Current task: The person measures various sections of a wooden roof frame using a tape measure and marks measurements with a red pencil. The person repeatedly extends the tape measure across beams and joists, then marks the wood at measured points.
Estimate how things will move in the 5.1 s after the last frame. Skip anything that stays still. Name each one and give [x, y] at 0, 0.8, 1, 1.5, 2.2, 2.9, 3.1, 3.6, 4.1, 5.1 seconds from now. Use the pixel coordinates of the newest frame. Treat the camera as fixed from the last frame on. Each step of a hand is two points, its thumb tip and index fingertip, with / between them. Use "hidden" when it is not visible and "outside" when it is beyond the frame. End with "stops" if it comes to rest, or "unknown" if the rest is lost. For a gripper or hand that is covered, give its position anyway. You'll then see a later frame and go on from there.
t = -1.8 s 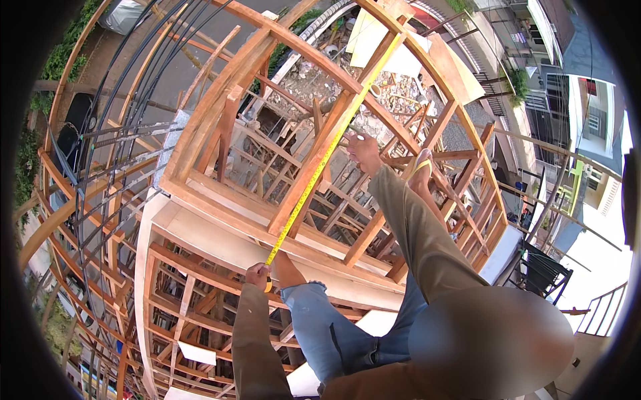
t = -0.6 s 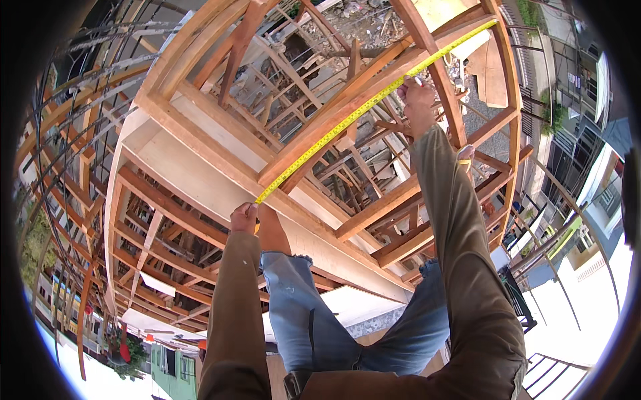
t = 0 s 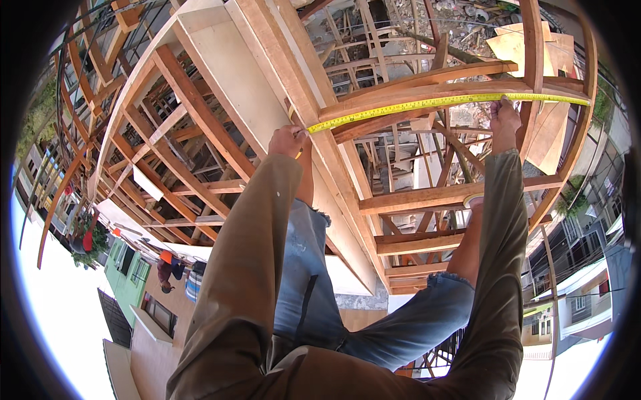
yellow tape measure: [431, 102] [424, 109] [424, 106] [425, 106] [428, 106] [443, 97] [447, 95] [444, 91] [440, 83] [436, 79]
red pencil: hidden hidden hidden hidden hidden [496, 111] [495, 110] [505, 116] [587, 144] [593, 113]
left hand: [305, 133]/[301, 136] [305, 137]/[303, 136] [304, 136]/[303, 136] [303, 134]/[303, 134] [302, 132]/[301, 137] [291, 135]/[288, 139] [290, 134]/[286, 138] [286, 134]/[282, 139] [279, 136]/[278, 142] [272, 139]/[272, 145]
right hand: [503, 96]/[506, 97] [507, 101]/[506, 102] [503, 99]/[507, 101] [505, 99]/[504, 99] [500, 99]/[506, 102] [488, 95]/[492, 99] [488, 94]/[491, 98] [509, 106]/[506, 108] [590, 142]/[587, 142] [595, 120]/[596, 121]

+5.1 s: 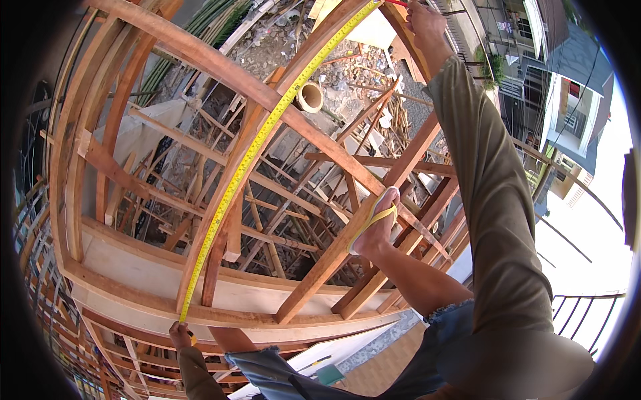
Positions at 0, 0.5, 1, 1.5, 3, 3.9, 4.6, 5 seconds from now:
yellow tape measure: [250, 153] [249, 153] [246, 158] [228, 213] [276, 371] [306, 337] [283, 305] [308, 342]
red pencil: [399, 3] [405, 3] [423, 122] [441, 317] outside outside [361, 388] [400, 362]
left hand: [181, 324]/[185, 328] [181, 324]/[184, 327] [182, 319]/[186, 321] [182, 366]/[184, 366] outside [147, 388]/[147, 387] [131, 378]/[134, 378] outside
right hand: [408, 6]/[412, 6] [408, 13]/[415, 9] [432, 121]/[434, 121] [447, 320]/[446, 316] outside outside outside [400, 363]/[398, 360]

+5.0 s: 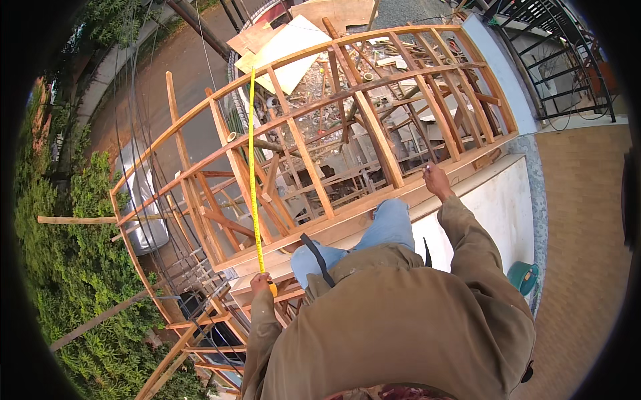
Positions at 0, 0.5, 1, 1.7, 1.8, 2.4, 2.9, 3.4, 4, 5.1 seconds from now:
yellow tape measure: [252, 185] [296, 153] [293, 156] [306, 144] [308, 143] [307, 153] [316, 168] [318, 173] [315, 163] [318, 172]
red pencil: [428, 169] [478, 233] [468, 279] [505, 157] [503, 170] [486, 193] [458, 181] [421, 180] [333, 194] [329, 185]
left hand: [265, 273]/[269, 275] [314, 229]/[317, 229] [314, 222]/[317, 223] [340, 203]/[342, 204] [342, 204]/[344, 205] [341, 216]/[344, 217] [343, 225]/[347, 226] stops
right hand: [426, 169]/[427, 170] [474, 229]/[473, 231] [469, 270]/[468, 272] [501, 159]/[500, 162] [499, 169]/[498, 173] [482, 189]/[483, 193] [457, 181]/[459, 182] [419, 181]/[420, 182] [329, 197]/[333, 196] [325, 189]/[328, 189]

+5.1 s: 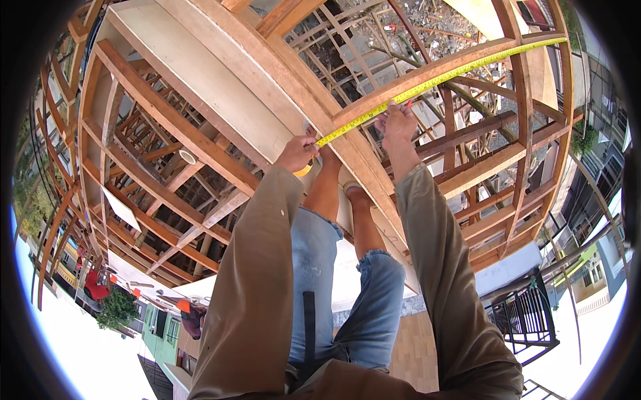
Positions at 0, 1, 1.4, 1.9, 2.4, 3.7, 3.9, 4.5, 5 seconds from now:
yellow tape measure: [426, 86] [427, 83] [433, 75] [431, 77] [442, 75] [439, 84] [436, 85] stops
red pencil: [401, 108] [409, 120] [424, 204] [439, 298] hidden hidden hidden hidden hidden
right hand: [390, 101]/[391, 106] [390, 112]/[391, 120] [411, 203]/[408, 204] [428, 295]/[432, 292] [434, 369]/[433, 366] [538, 152]/[528, 151] [540, 134]/[527, 132] stops

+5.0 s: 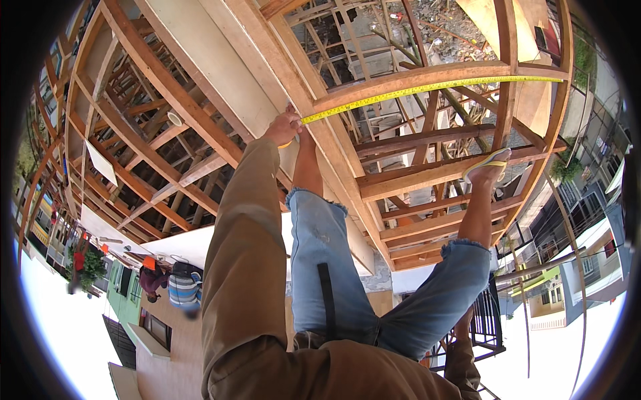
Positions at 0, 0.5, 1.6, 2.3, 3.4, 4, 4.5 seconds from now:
yellow tape measure: [416, 90] [412, 90] [419, 78] [459, 79] [427, 75] stops
red pencil: hidden hidden [549, 160] [523, 82] [549, 96] [574, 92] [573, 89]
left hand: [297, 123]/[299, 125] [297, 122]/[299, 125] [282, 125]/[283, 132] [279, 127]/[278, 135] [281, 126]/[279, 135] [279, 128]/[277, 136] [276, 129]/[274, 138]
right hand: [510, 154]/[497, 149] [510, 153]/[499, 148] [556, 170]/[554, 171] [533, 76]/[529, 75] [554, 97]/[554, 96] [574, 100]/[577, 97] [577, 97]/[576, 95]

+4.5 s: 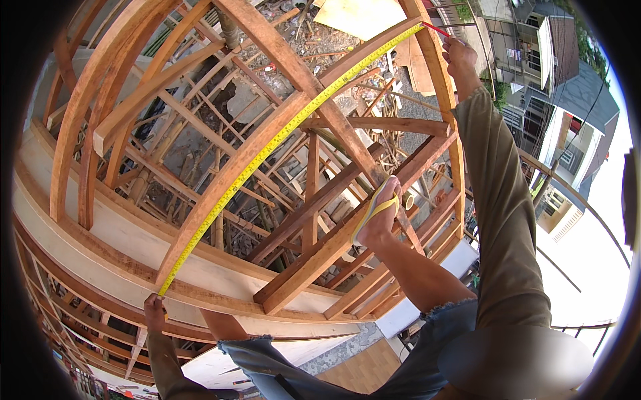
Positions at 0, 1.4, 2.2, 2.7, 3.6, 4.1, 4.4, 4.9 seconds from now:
yellow tape measure: [265, 151] [259, 148] [108, 305] [152, 391] [106, 306] [260, 330] [312, 343] [364, 363]
red pencil: [439, 31] [445, 251] outside outside outside outside [345, 388] [363, 358]
left hand: [159, 296]/[162, 303] [163, 294]/[168, 298] [118, 371]/[125, 371] [135, 395]/[140, 396] [101, 358]/[106, 359] [175, 369]/[179, 369] [226, 382]/[229, 380] [302, 396]/[301, 392]
right hand: [450, 37]/[447, 37] [455, 255]/[454, 250] outside outside outside outside [353, 388]/[347, 386] [365, 364]/[363, 360]

